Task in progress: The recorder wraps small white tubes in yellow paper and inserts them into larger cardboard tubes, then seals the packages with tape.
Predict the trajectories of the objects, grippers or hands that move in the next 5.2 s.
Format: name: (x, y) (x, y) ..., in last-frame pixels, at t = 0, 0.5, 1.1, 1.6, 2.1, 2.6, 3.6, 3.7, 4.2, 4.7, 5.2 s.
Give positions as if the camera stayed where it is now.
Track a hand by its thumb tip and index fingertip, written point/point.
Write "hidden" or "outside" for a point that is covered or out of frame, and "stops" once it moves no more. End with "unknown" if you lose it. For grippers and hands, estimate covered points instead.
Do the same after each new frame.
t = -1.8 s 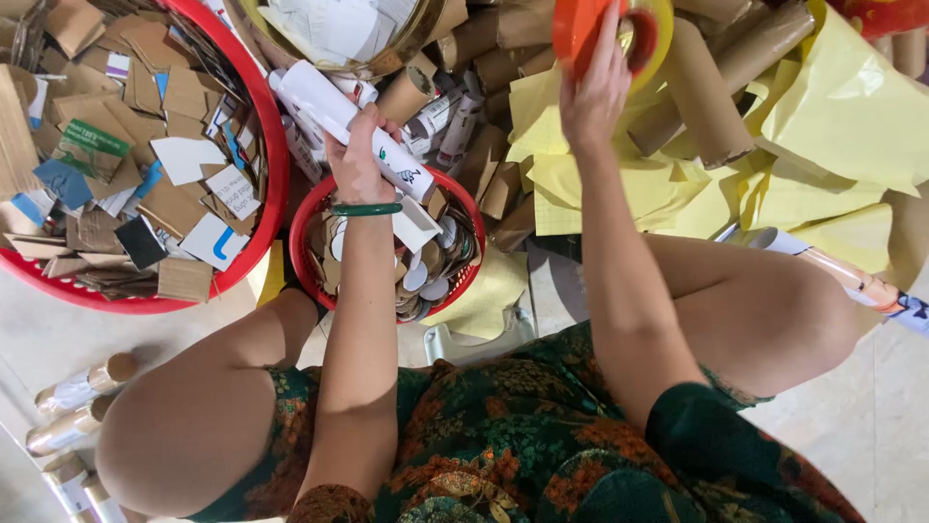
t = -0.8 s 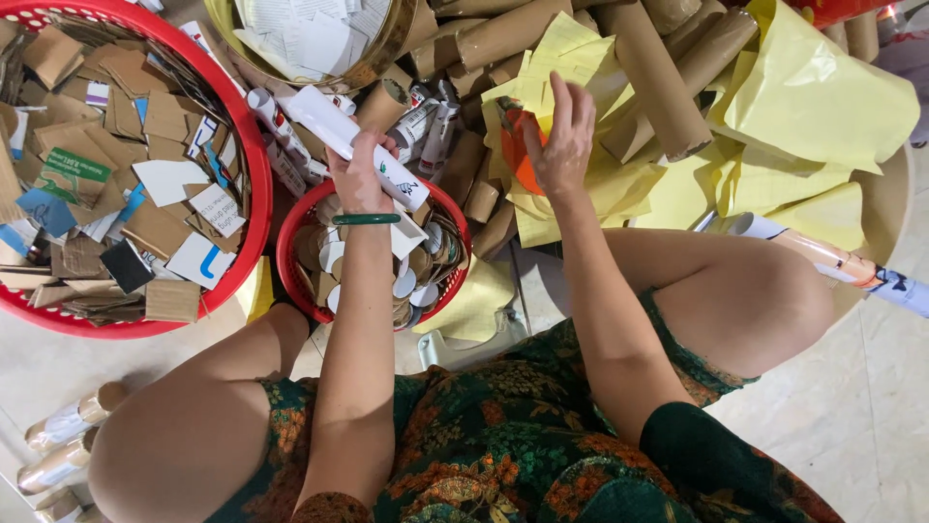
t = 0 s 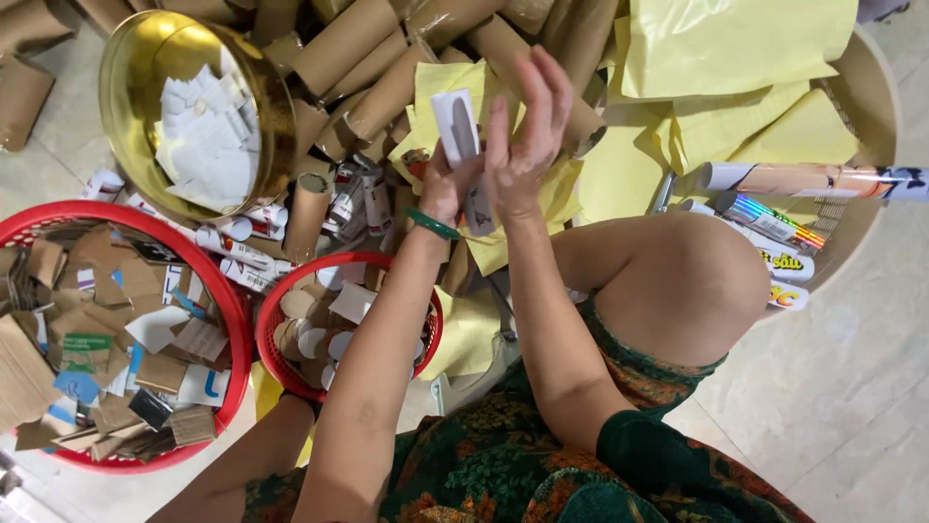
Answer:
white printed paper tube: (463, 157) (467, 139) (447, 116) (444, 118) (413, 162) (481, 146) (250, 218) (242, 236) (195, 280) (207, 286) (158, 300)
long brown cardboard tube: (534, 80) (534, 80) (534, 80) (482, 60) (482, 77) (503, 90) (249, 191) (231, 219) (173, 285) (171, 267) (223, 260)
left hand: (483, 157)/(472, 131) (487, 132)/(474, 104) (478, 119)/(453, 68) (471, 127)/(448, 75) (439, 167)/(433, 121) (505, 154)/(489, 100) (267, 213)/(244, 192) (262, 228)/(246, 211) (215, 274)/(210, 252) (216, 263)/(198, 256) (116, 323)/(136, 292)
right hand: (501, 96)/(520, 57) (585, 79)/(601, 55) (556, 95)/(574, 68) (488, 111)/(496, 100) (488, 116)/(500, 84) (533, 109)/(588, 71) (313, 242)/(301, 162) (303, 268)/(284, 194) (281, 372)/(220, 307) (285, 315)/(244, 260) (333, 201)/(326, 153)

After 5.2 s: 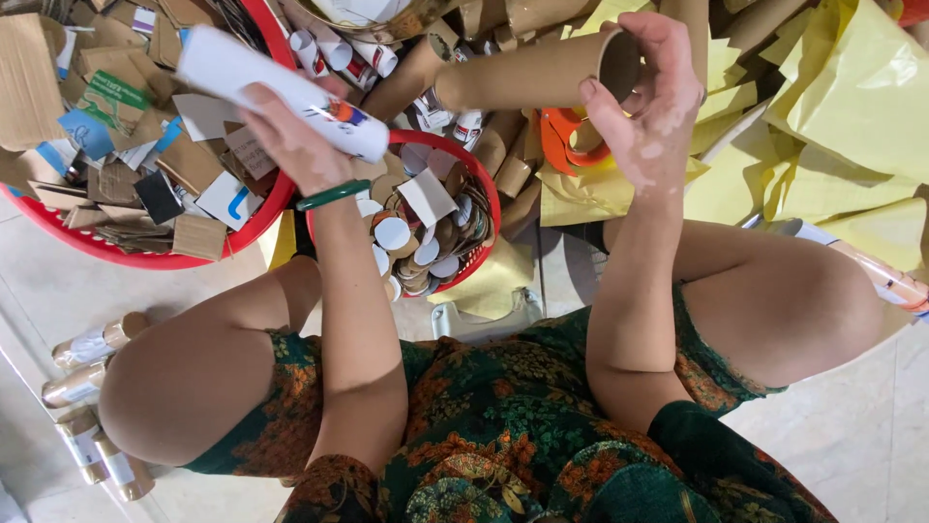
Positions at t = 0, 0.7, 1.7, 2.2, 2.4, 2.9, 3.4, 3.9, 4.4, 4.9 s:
white printed paper tube: (285, 96) (327, 55) (389, 75) (343, 61) (378, 71) (411, 89) (339, 58) (346, 72) (351, 62) (429, 103)
long brown cardboard tube: (537, 73) (520, 90) (531, 67) stops
brown cardboard tube: (406, 80) (406, 80) (406, 80) (456, 57) (459, 43) (453, 74) (436, 44) (426, 86) (435, 62) (444, 74)
left hand: (246, 93)/(255, 75) (344, 68)/(315, 35) (406, 91)/(386, 65) (353, 70)/(319, 43) (382, 74)/(356, 35) (415, 93)/(396, 42) (343, 65)/(312, 30) (342, 82)/(316, 61) (345, 69)/(318, 48) (439, 79)/(442, 74)
right hand: (588, 86)/(623, 34) (523, 100)/(543, 39) (457, 95)/(462, 48) (489, 49)/(496, 43) (494, 17)/outside (475, 20)/outside (476, 13)/outside (424, 118)/(431, 101) (435, 89)/(462, 43) (450, 134)/(449, 100)

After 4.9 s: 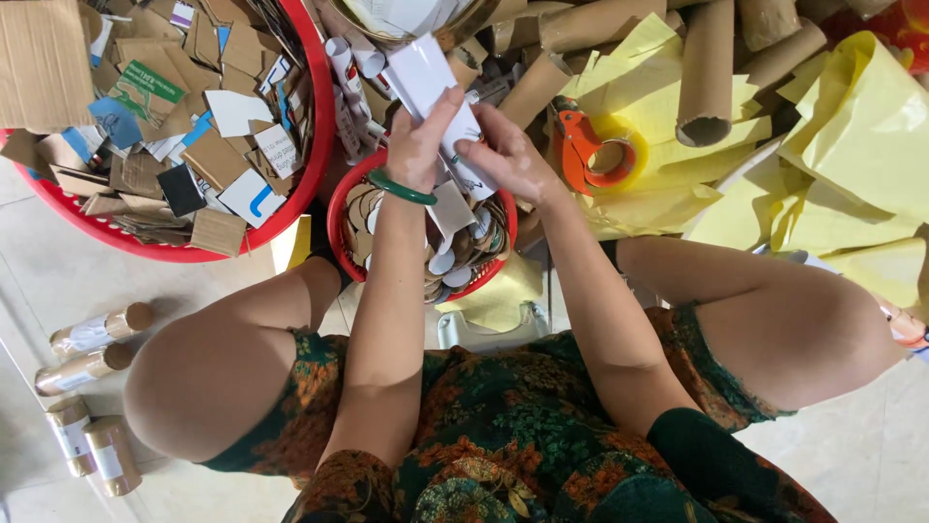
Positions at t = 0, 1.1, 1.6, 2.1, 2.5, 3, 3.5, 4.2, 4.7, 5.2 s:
white printed paper tube: (441, 116) (513, 109) (511, 113) (492, 109) (502, 111) (385, 73) (469, 163) (471, 172) (496, 157) (499, 142)
yellow paper sheet: (631, 76) (631, 76) (637, 89) (623, 78) (672, 35) (523, 125) (459, 140) (471, 137) (477, 147) (512, 151)
left hand: (453, 94)/(455, 89) (533, 98)/(521, 87) (527, 97)/(518, 87) (507, 95)/(499, 79) (522, 101)/(509, 87) (402, 72)/(377, 43) (470, 180)/(460, 152) (472, 184)/(460, 159) (477, 185)/(472, 151) (470, 197)/(476, 134)
right hand: (462, 148)/(461, 114) (621, 42)/(647, 2) (663, 32)/(661, 37) (643, 31)/(645, 31) outside (494, 186)/(493, 181) (464, 231)/(468, 229) (496, 221)/(497, 212) (501, 188)/(508, 178) (531, 166)/(537, 151)

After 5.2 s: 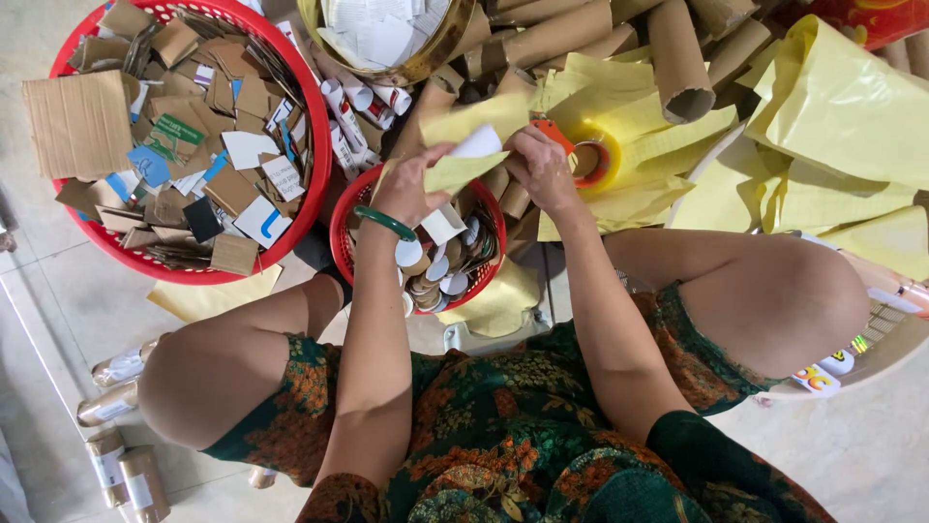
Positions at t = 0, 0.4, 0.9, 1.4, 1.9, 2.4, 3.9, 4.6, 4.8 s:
white printed paper tube: (473, 147) (476, 105) (503, 103) (477, 82) (440, 72) hidden hidden hidden hidden
yellow paper sheet: (472, 142) (475, 105) (452, 97) (468, 83) (458, 93) (440, 80) (410, 145) (407, 123) (403, 117)
left hand: (450, 199)/(451, 141) (473, 178)/(460, 162) (472, 136)/(466, 137) (491, 140)/(481, 119) (458, 134)/(456, 119) (431, 132)/(439, 131) (422, 118)/(410, 103) (446, 138)/(432, 108) (451, 129)/(428, 119)
right hand: (506, 167)/(510, 152) (517, 138)/(538, 114) (498, 158)/(486, 142) (504, 145)/(500, 108) (478, 167)/(508, 113) (469, 177)/(483, 131) (442, 229)/(428, 201) (446, 233)/(435, 194) (453, 198)/(466, 165)

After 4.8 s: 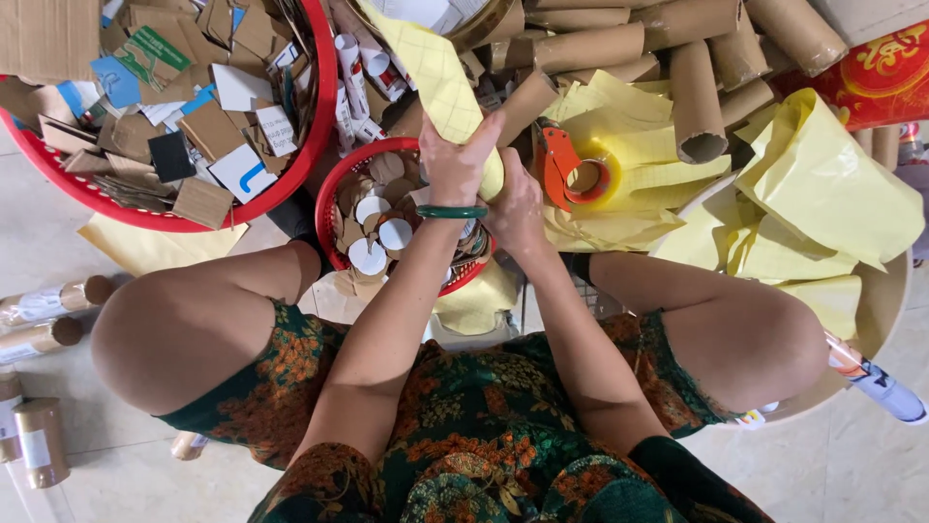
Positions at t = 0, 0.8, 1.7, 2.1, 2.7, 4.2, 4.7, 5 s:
yellow paper sheet: (444, 94) (452, 148) (415, 134) (301, 100) (298, 102) (288, 108) (271, 108) (345, 56)
long brown cardboard tube: (524, 105) (524, 105) (524, 105) (524, 105) (544, 116) (565, 45) hidden hidden
brown cardboard tube: (406, 116) (406, 116) (406, 116) (406, 116) (406, 116) (406, 116) (451, 123) (455, 128)
left hand: (495, 117)/(472, 102) (418, 96)/(424, 110) (420, 105)/(420, 112) (341, 81)/(322, 77) (338, 78)/(311, 74) (324, 78)/(302, 75) (299, 75)/(299, 81) (400, 55)/(363, 48)
right hand: (475, 188)/(497, 157) (496, 177)/(489, 147) (486, 197)/(490, 176) (528, 113)/(527, 103) (560, 122)/(579, 105) (554, 79)/(553, 64) (469, 124)/(486, 111) (452, 145)/(469, 94)

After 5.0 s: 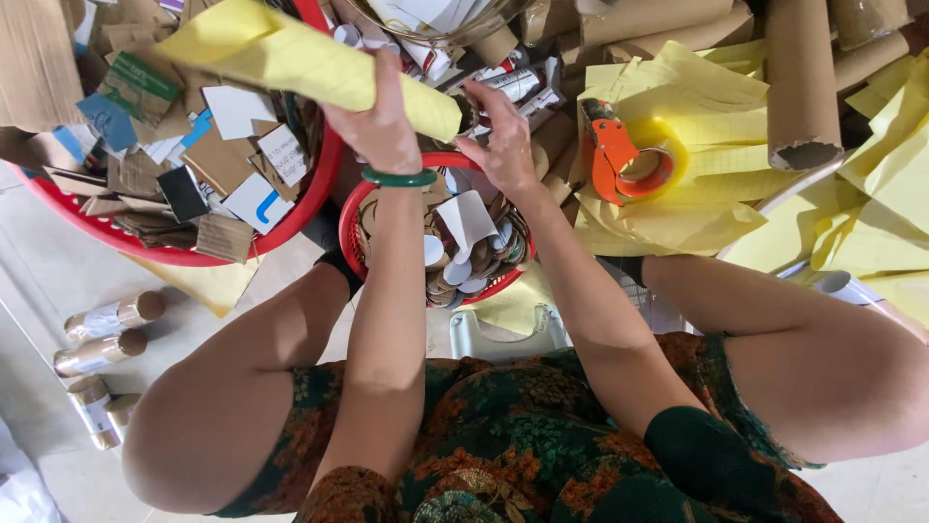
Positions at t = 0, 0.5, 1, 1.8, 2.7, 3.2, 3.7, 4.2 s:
yellow paper sheet: (316, 65) (383, 59) (442, 66) (443, 108) (449, 99) (452, 131) (443, 132) (439, 138)
brown cardboard tube: (462, 113) (467, 118) (454, 110) (438, 134) (450, 127) (453, 151) (447, 150) (444, 152)
left hand: (376, 56)/(337, 51) (430, 42)/(385, 28) (476, 93)/(425, 57) (464, 131)/(425, 85) (459, 128)/(439, 78) (451, 131)/(446, 106) (441, 132)/(440, 105) (434, 135)/(427, 113)
right hand: (453, 143)/(467, 83) (448, 138)/(464, 86) (449, 133)/(458, 91) (479, 142)/(485, 119) (472, 115)/(471, 95) (471, 123)/(462, 108) (466, 139)/(457, 118) (452, 140)/(452, 123)

